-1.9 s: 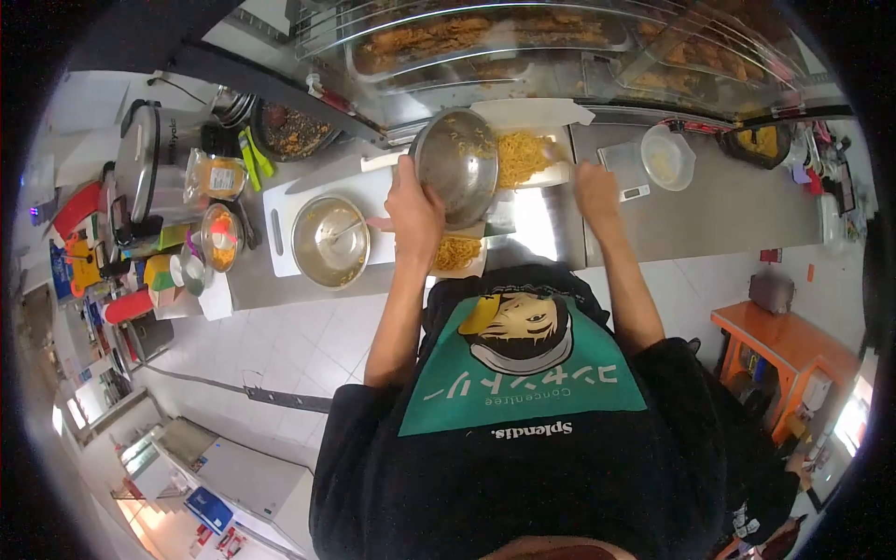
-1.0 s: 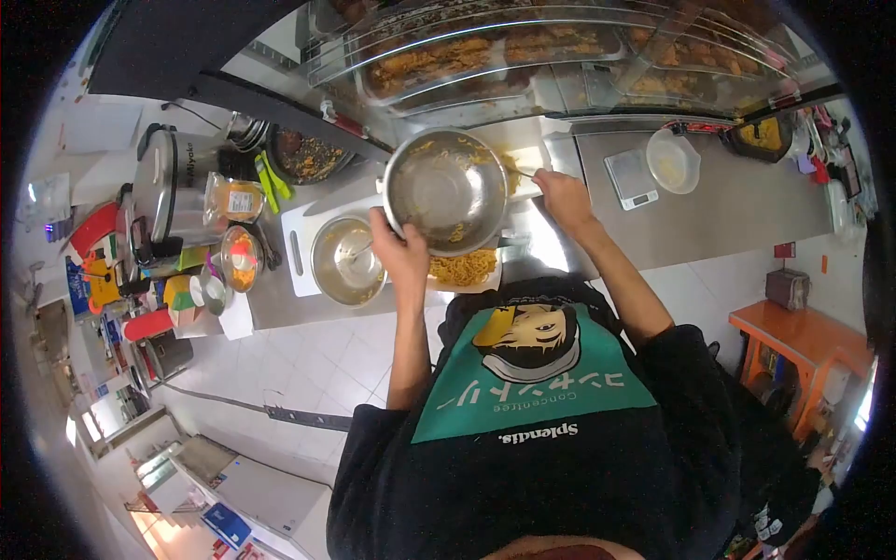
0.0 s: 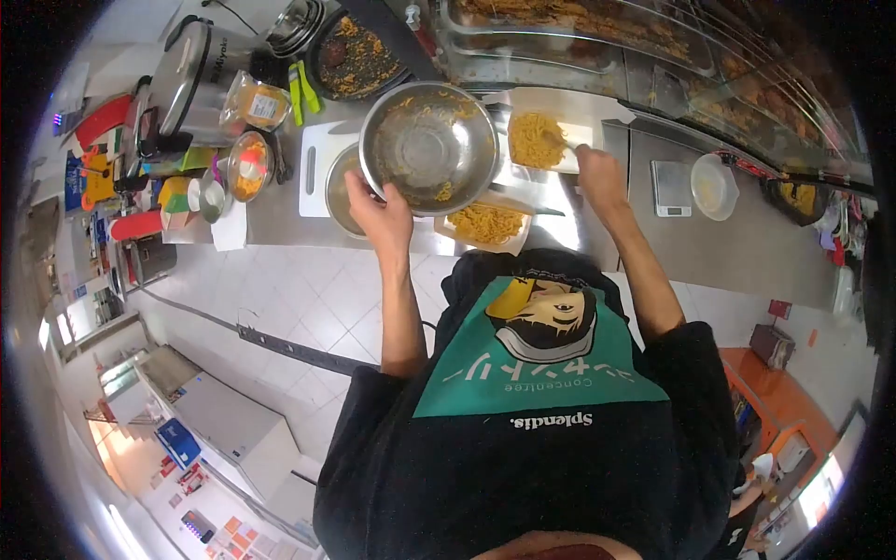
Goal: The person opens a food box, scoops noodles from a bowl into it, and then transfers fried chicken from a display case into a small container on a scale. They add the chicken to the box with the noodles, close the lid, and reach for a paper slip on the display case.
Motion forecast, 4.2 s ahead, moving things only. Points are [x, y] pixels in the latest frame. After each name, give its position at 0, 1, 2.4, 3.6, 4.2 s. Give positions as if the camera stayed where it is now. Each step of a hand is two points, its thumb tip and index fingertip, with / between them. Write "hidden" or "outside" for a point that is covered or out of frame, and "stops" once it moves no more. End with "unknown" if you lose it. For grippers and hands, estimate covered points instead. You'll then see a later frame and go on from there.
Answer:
steel mixing bowl: [428, 147] [514, 151] [506, 148] [524, 151] [499, 141]
metal spoon: [563, 143] [536, 156] [525, 163] [546, 173] [566, 166]
left hand: [385, 177]/[376, 170] [478, 155]/[469, 138] [468, 131]/[462, 120] [495, 143]/[489, 100] [457, 147]/[444, 99]
right hand: [586, 156]/[586, 151] [555, 168]/[560, 172] [548, 174]/[553, 176] [572, 170]/[570, 173] [585, 172]/[579, 169]

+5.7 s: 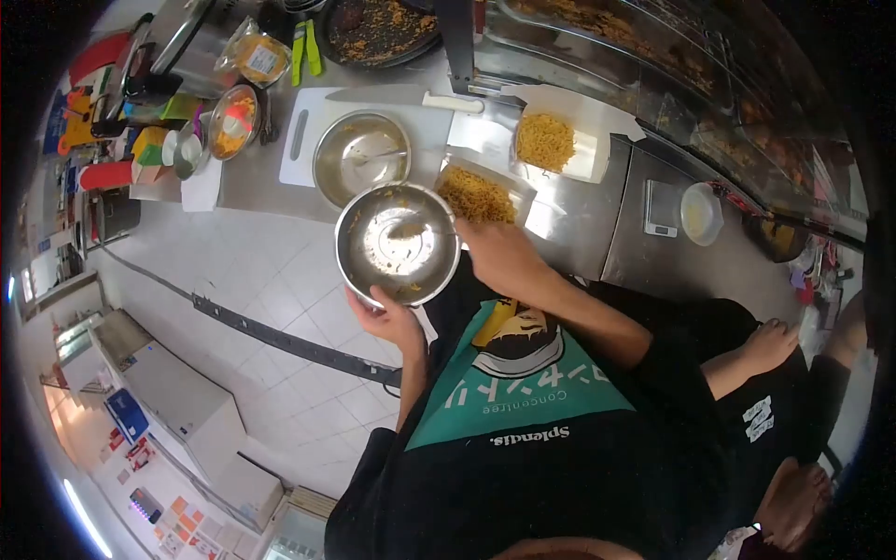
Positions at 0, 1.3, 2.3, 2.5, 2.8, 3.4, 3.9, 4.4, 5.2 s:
steel mixing bowl: [398, 244] [402, 256] [410, 248] [409, 248] [411, 247] [406, 255] [395, 267] [339, 162] [335, 126]
steel mixing bowl with utensil: [361, 158] [361, 158] [361, 158] [361, 158] [361, 158] [361, 158] [361, 158] [361, 158] [371, 123]
metal spoon: [423, 228] [515, 189] [514, 197] [509, 205] [502, 217] stops
left hand: [378, 281]/[351, 275] [381, 284]/[364, 275] [388, 278]/[371, 267] [388, 278]/[371, 267] [387, 273]/[368, 264] [387, 283]/[370, 273] [382, 296]/[359, 287] [326, 196]/[307, 194] [319, 158]/[322, 167]
right hand: [477, 243]/[467, 226] [544, 206]/[544, 203] [528, 217]/[527, 202] [547, 191]/[542, 183] [548, 173]/[552, 167] [507, 198]/[503, 194] [422, 251]/[416, 242] [555, 185]/[556, 179] [566, 251]/[563, 258]

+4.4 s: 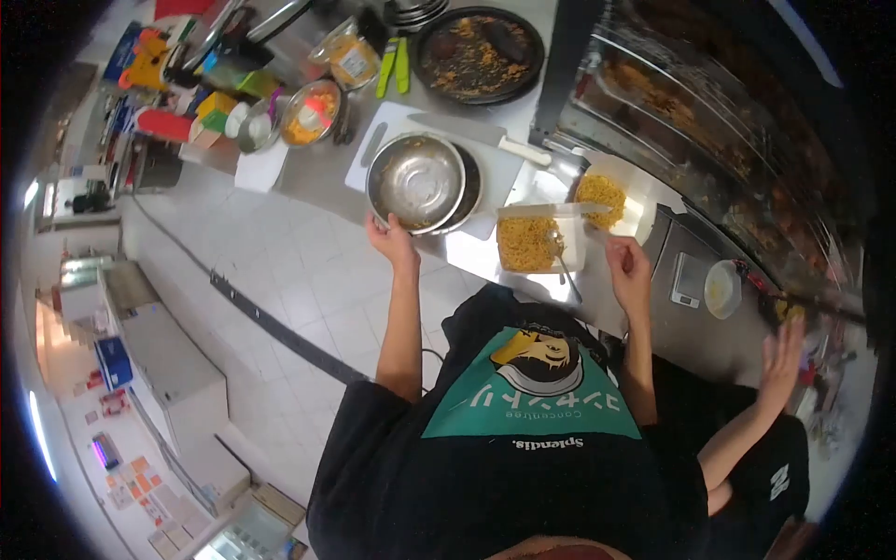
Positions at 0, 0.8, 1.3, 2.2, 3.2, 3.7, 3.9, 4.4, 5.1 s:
steel mixing bowl: [416, 181] [417, 147] [394, 127] [391, 117] stops
steel mixing bowl with utensil: [459, 193] [450, 149] [429, 133] [421, 136] stops
metal spoon: [566, 267] [566, 267] [566, 267] [566, 267] [566, 267] [571, 299] hidden hidden hidden
paper box of noodles: [539, 242] [539, 242] [539, 242] [539, 242] [539, 242] [539, 242] [539, 242] [533, 242] [627, 271]
left hand: [393, 209]/[374, 203] [393, 172]/[391, 181] [375, 162]/[381, 165] [365, 188]/[369, 188] [353, 139]/[343, 127] [639, 230]/[645, 201] [622, 295]/[618, 284] [506, 228]/[493, 228] [536, 275]/[529, 273]
right hand: [609, 244]/[610, 239] [602, 307]/[597, 313] [602, 284]/[610, 290] [444, 177]/[444, 173] [429, 214]/[434, 204] [570, 318]/[573, 294] [600, 304]/[607, 294] [588, 247]/[592, 245] [620, 316]/[616, 317]

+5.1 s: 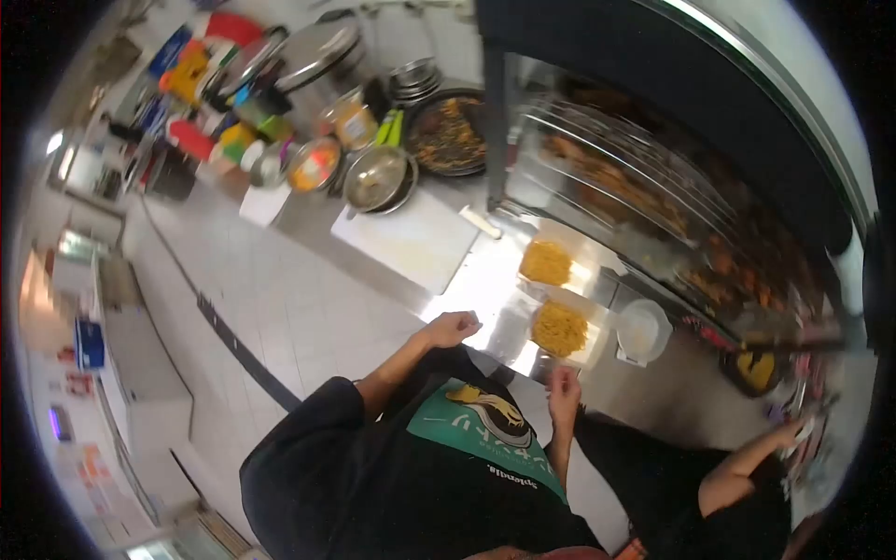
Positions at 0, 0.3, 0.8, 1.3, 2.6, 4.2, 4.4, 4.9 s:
clear plastic glove: hidden hidden hidden hidden hidden [232, 133] [235, 155] [206, 219]
left hand: [477, 324]/[473, 323] [442, 308]/[441, 306] [275, 204]/[276, 210] [250, 239]/[253, 235] [210, 139]/[224, 148] [221, 126]/[232, 125] [212, 129]/[217, 127] [213, 204]/[222, 210]
right hand: [556, 366]/[553, 367] [461, 305]/[466, 299] [270, 207]/[276, 202] [288, 264]/[293, 267] [237, 128]/[239, 128] [184, 122]/[188, 124] [188, 144]/[192, 146] [202, 231]/[202, 237]

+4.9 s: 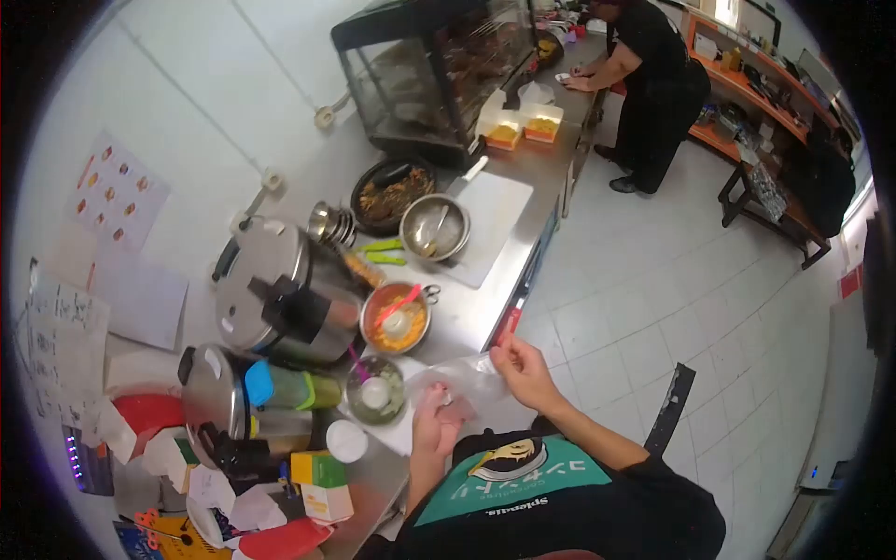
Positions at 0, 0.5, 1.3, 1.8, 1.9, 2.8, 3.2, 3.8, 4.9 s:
clear plastic glove: [462, 384] [577, 253] [588, 107] [580, 73] [578, 72] [575, 77] [579, 78] [576, 75] [562, 89]
left hand: [436, 385]/[446, 373] [558, 222]/[563, 229] [584, 105]/[572, 100] [570, 68]/[564, 72] [568, 73]/[561, 78] [576, 82]/[577, 84] [585, 76]/[585, 80] [588, 74]/[585, 75] [585, 89]/[585, 91]
right hand: [491, 350]/[499, 360] [595, 245]/[592, 244] [586, 97]/[584, 101] [571, 66]/[568, 66] [569, 60]/[567, 60] [596, 72]/[589, 64] [588, 80]/[586, 82] [585, 78]/[585, 82] [566, 76]/[552, 92]

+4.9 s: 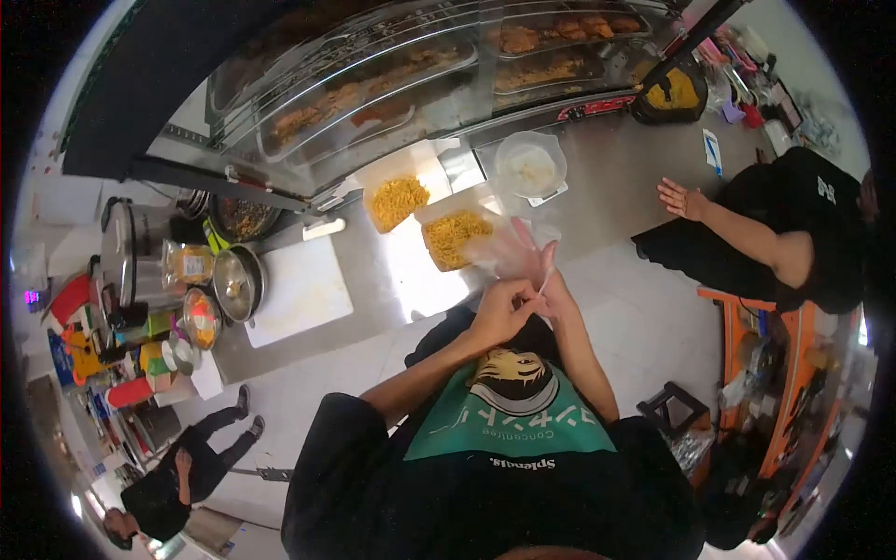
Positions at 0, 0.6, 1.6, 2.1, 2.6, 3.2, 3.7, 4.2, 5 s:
clear plastic glove: [515, 252] [613, 203] hidden hidden hidden hidden hidden hidden hidden
sliding glass display door: [567, 42] [567, 42] [567, 42] [567, 42] [567, 42] [567, 42] [567, 42] [600, 24] [380, 77]
left hand: [542, 298]/[536, 300] [618, 251]/[613, 250] [567, 228]/[547, 205] [561, 225]/[536, 197] [559, 222]/[537, 196] [556, 226]/[534, 199] [552, 205]/[514, 188] [548, 212]/[530, 207] [543, 256]/[538, 251]
right hand: [556, 236]/[516, 220] [633, 193]/[603, 178] [558, 159]/[564, 168] [582, 179]/[579, 180] [582, 198]/[567, 182] [577, 202]/[564, 184] [587, 140]/[587, 139] [668, 43]/[681, 38] outside

